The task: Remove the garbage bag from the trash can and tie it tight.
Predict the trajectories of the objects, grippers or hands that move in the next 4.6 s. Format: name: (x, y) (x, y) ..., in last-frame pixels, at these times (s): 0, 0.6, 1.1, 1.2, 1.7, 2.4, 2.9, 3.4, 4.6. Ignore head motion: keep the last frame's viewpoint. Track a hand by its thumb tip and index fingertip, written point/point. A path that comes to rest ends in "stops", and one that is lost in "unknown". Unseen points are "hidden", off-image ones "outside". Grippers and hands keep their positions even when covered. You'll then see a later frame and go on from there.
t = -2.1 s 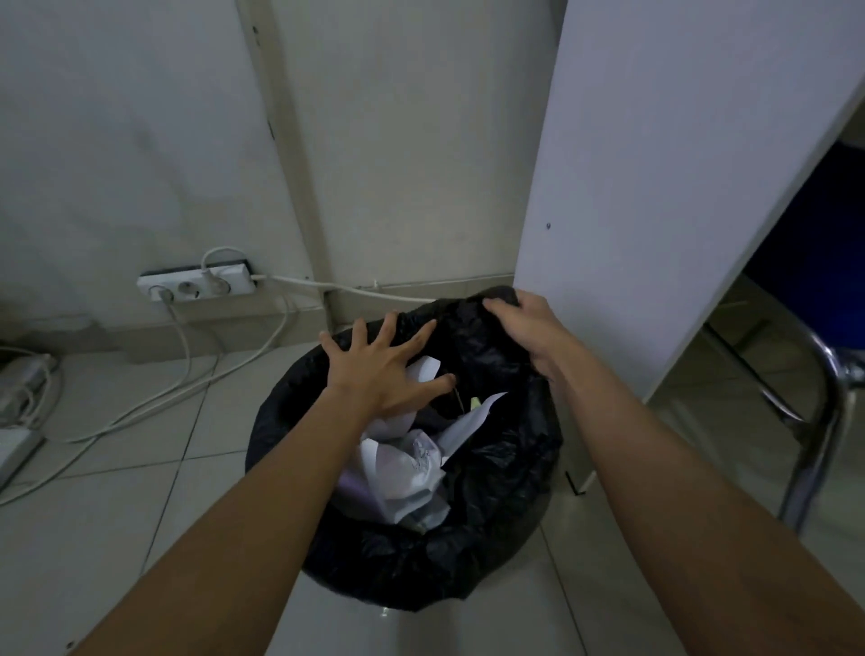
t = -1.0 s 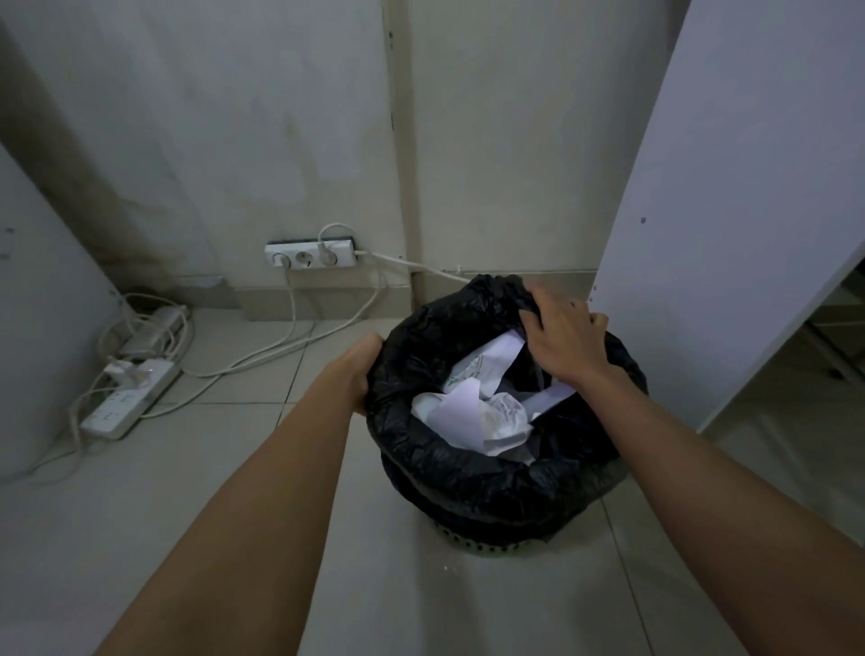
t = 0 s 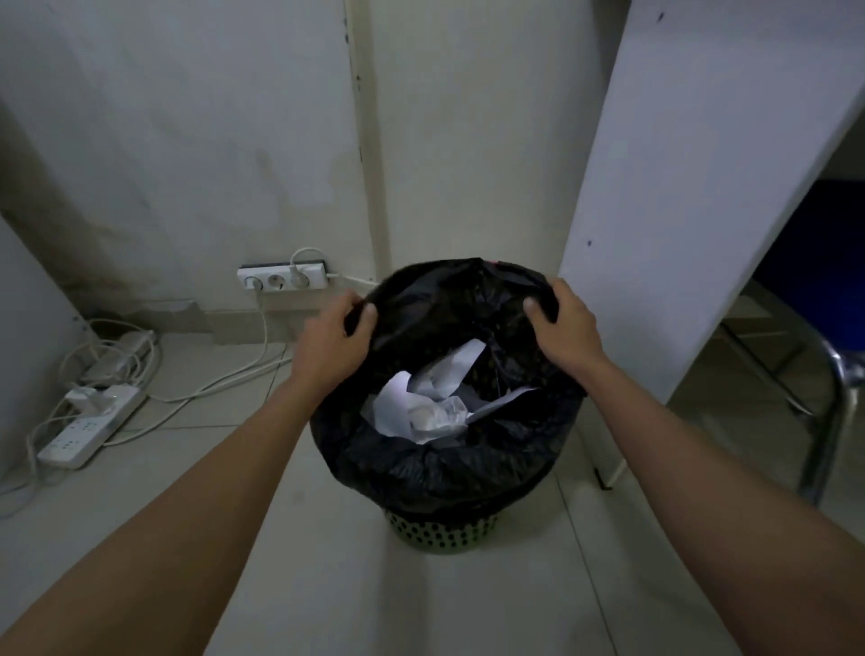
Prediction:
filled black garbage bag: (449, 392) (449, 393) (445, 391) (449, 394) (452, 384) (448, 374) (450, 375) (449, 380) (457, 372)
left hand: (372, 306)/(361, 315) (551, 452)/(563, 410) (554, 415)/(544, 409) (538, 414)/(538, 419) (440, 415)/(445, 411) (404, 334)/(395, 346) (405, 289)/(401, 304) (405, 299)/(397, 322) (498, 307)/(472, 295)
right hand: (526, 298)/(533, 288) (562, 398)/(559, 391) (559, 318)/(570, 322) (534, 315)/(565, 256) (538, 366)/(546, 368) (486, 349)/(479, 332) (459, 324)/(473, 330) (465, 317)/(471, 305) (505, 304)/(531, 297)

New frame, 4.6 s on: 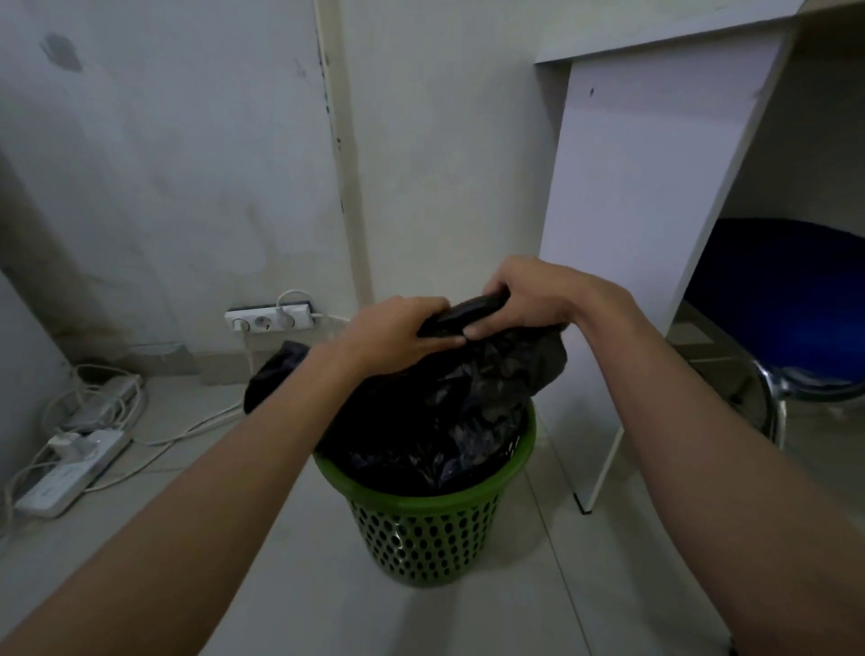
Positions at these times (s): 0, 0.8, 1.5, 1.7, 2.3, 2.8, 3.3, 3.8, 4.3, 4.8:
filled black garbage bag: (426, 399) (444, 409) (420, 421) (413, 413) (415, 400) (428, 414) (426, 410) (421, 415) (425, 419) (423, 423)
left hand: (461, 339)/(438, 329) (487, 332)/(500, 330) (304, 417)/(337, 394) (323, 329)/(347, 304) (421, 337)/(407, 305) (383, 311)/(400, 335) (332, 303)/(338, 323) (403, 314)/(394, 300) (436, 376)/(425, 328) (428, 336)/(420, 319)
right hand: (466, 335)/(490, 329) (501, 279)/(501, 246) (489, 284)/(499, 308) (438, 293)/(455, 317) (411, 309)/(420, 301) (490, 310)/(478, 323) (503, 310)/(491, 308) (447, 302)/(435, 299) (442, 316)/(460, 309) (444, 321)/(443, 312)

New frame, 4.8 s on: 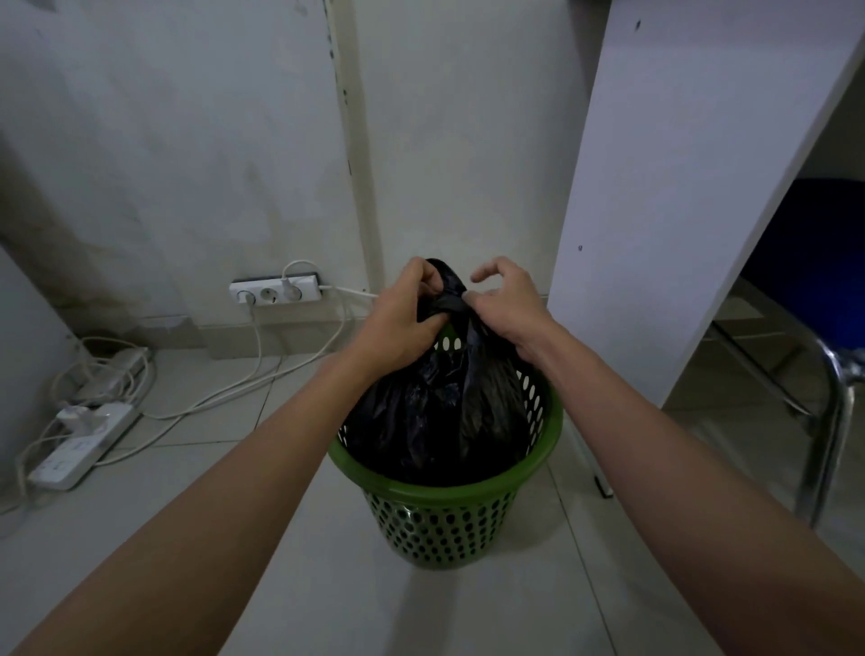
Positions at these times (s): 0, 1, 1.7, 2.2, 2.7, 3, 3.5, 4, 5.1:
left hand: (446, 311)/(437, 291) (449, 337)/(456, 282) (341, 322)/(347, 324) (321, 341)/(334, 336) (374, 322)/(379, 329) (380, 307)/(389, 317) (379, 294)/(387, 308) (475, 322)/(456, 320) (440, 328)/(440, 335)
right hand: (463, 293)/(462, 284) (474, 304)/(461, 295) (485, 332)/(478, 342) (499, 349)/(499, 357) (480, 317)/(497, 345) (465, 284)/(463, 301) (422, 366)/(427, 353) (474, 287)/(475, 314) (436, 282)/(423, 264)

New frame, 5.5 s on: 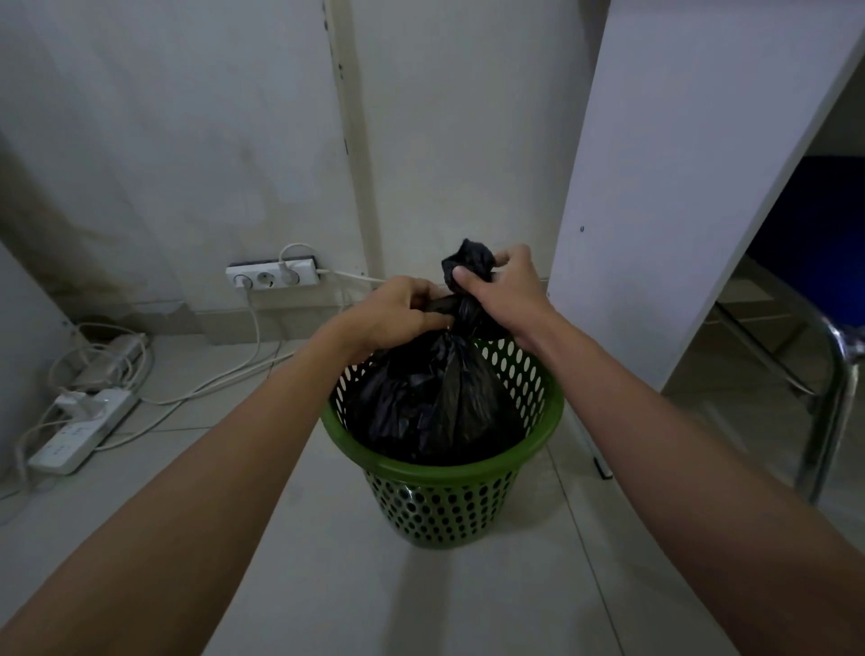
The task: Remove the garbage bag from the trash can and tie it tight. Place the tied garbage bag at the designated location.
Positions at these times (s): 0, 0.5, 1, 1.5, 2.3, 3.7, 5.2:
filled black garbage bag: (435, 392) (436, 385) (438, 384) (433, 381) (432, 381) (439, 317) hidden
left hand: (449, 319)/(450, 310) (428, 289)/(421, 270) (440, 308)/(445, 272) (417, 270)/(418, 252) (373, 300)/(376, 300) (384, 256)/(395, 244) unknown
right hand: (454, 270)/(483, 263) (437, 302)/(434, 289) (454, 292)/(455, 272) (464, 316)/(454, 286) (504, 274)/(493, 276) (492, 270)/(470, 249) unknown

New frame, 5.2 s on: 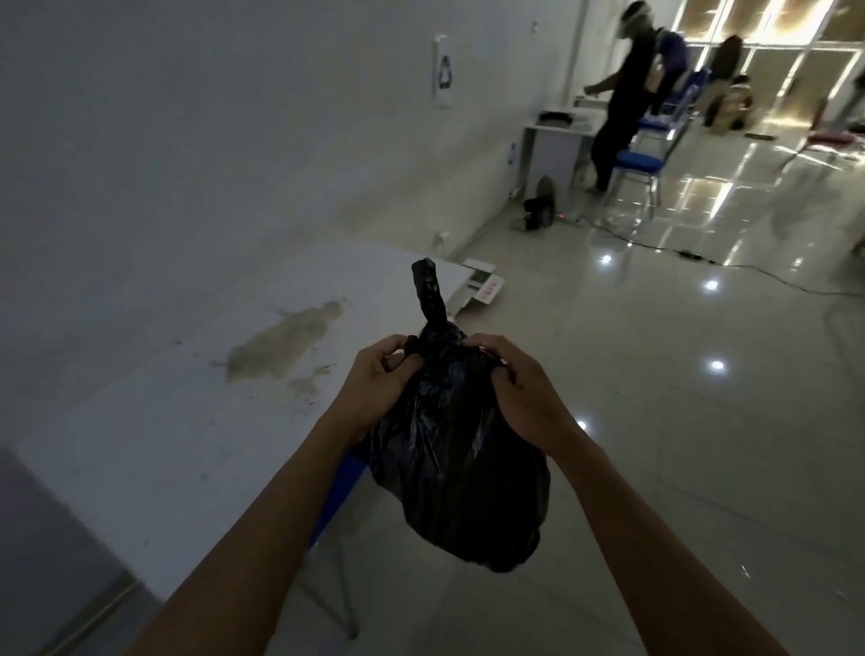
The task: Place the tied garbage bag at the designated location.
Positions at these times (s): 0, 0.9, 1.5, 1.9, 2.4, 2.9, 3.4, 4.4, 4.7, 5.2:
filled black garbage bag: (459, 453) (541, 292) (582, 243) (590, 215) (568, 195) (534, 194) (494, 220) (466, 281) stops
left hand: (422, 356)/(429, 359) (543, 230)/(542, 232) (578, 195)/(580, 197) (583, 172)/(583, 175) (559, 155)/(556, 155) (540, 172)/(520, 167) (491, 202)/(483, 199) (472, 270)/(463, 270) (476, 230)/(467, 231) (501, 133)/(492, 131)
right hand: (498, 368)/(464, 342) (563, 234)/(564, 230) (595, 199)/(595, 195) (597, 174)/(598, 170) (577, 166)/(568, 162) (536, 165)/(529, 165) (498, 196)/(490, 197) (472, 260)/(467, 260) (477, 220)/(473, 222) (502, 122)/(495, 124)

